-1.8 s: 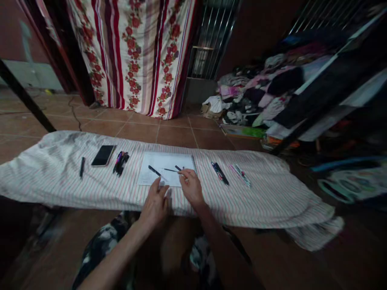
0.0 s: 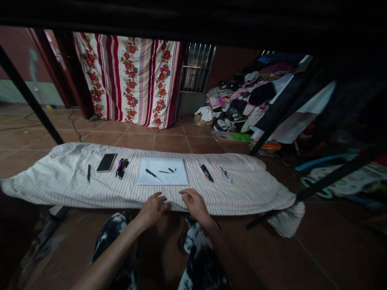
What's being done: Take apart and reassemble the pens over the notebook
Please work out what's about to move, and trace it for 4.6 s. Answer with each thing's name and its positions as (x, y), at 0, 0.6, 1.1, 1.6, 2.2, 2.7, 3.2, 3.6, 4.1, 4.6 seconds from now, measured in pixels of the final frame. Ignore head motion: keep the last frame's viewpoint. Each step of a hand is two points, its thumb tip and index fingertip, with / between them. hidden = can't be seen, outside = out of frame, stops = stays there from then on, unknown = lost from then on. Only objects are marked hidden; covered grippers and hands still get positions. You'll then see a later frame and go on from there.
black and clear pen barrel: (153, 175) (156, 174) (154, 177) (155, 178) (154, 177) (157, 177) (158, 175) (159, 170) (162, 168) (164, 169)
thin pen ink refill: (165, 172) (165, 172) (163, 172) (164, 172) (164, 170) (166, 162) (171, 161) (176, 160) (178, 159) (179, 159)
left hand: (164, 207)/(167, 201) (152, 171)/(155, 169) (149, 174)/(154, 170) (147, 174)/(153, 173) (149, 173)/(154, 171) (153, 177)/(159, 177) (155, 176)/(160, 174) (157, 170)/(160, 169) (161, 168)/(162, 167) (162, 169)/(164, 168)
right hand: (184, 195)/(179, 195) (166, 170)/(164, 169) (165, 172)/(162, 172) (166, 173)/(163, 174) (165, 170)/(164, 172) (168, 164)/(165, 164) (170, 162)/(169, 158) (174, 160)/(172, 160) (177, 159)/(175, 159) (179, 159)/(176, 159)

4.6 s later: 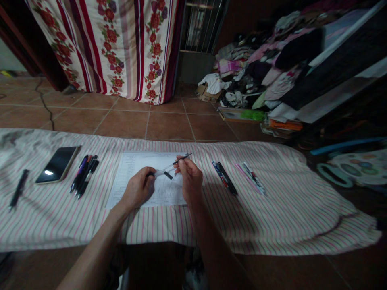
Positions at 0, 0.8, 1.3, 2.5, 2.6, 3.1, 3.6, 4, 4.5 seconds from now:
thin pen ink refill: (182, 159) (183, 159) (183, 160) (160, 165) (157, 163) (153, 162) (153, 164) (157, 167) (160, 170)
small silver pen tip: hidden hidden hidden hidden (175, 175) (175, 175) (175, 173) (180, 163) (175, 165)
right hand: (181, 160)/(176, 159) (182, 161)/(177, 159) (182, 161)/(177, 159) (172, 164)/(169, 160) (176, 164)/(174, 160) (179, 173)/(173, 168) (177, 175)/(172, 173) (179, 165)/(179, 162) (177, 165)/(178, 163)

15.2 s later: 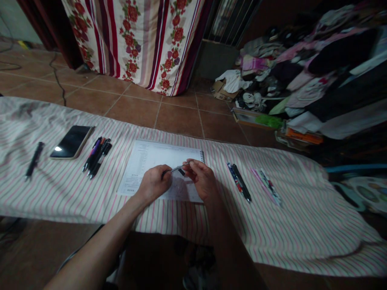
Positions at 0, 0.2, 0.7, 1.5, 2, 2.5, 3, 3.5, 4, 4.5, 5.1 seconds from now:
thin pen ink refill: (177, 168) (177, 168) (176, 169) (177, 170) (178, 166) (180, 165) stops
small silver pen tip: (186, 164) (186, 164) (185, 164) (185, 165) (188, 162) (189, 160) (191, 160) (193, 162) (192, 162) stops
left hand: (168, 173)/(172, 173) (168, 173)/(173, 173) (168, 174)/(172, 173) (171, 173)/(173, 174) (171, 170)/(174, 175) (172, 170)/(174, 176) (175, 169)/(176, 175) stops
right hand: (190, 161)/(188, 161) (190, 162)/(189, 161) (189, 162)/(189, 161) (188, 162)/(187, 162) (191, 161)/(191, 160) (192, 160)/(193, 158) (193, 160)/(194, 159) stops

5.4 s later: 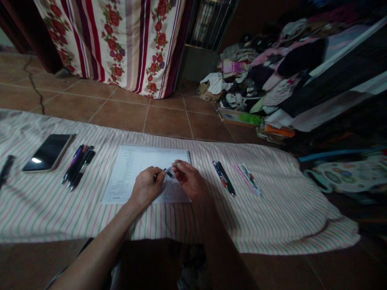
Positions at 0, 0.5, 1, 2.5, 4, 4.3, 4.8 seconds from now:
black and clear pen barrel: (162, 172) (163, 173) (164, 172) (160, 173) (149, 178) (150, 178) (157, 176)
small silver pen tip: (174, 165) (170, 168) (171, 168) (172, 167) (168, 175) (167, 176) (169, 172)
right hand: (177, 164)/(177, 162) (173, 165)/(173, 165) (173, 165)/(173, 167) (173, 170)/(172, 165) (168, 175)/(169, 178) (169, 174)/(169, 181) (171, 168)/(168, 170)

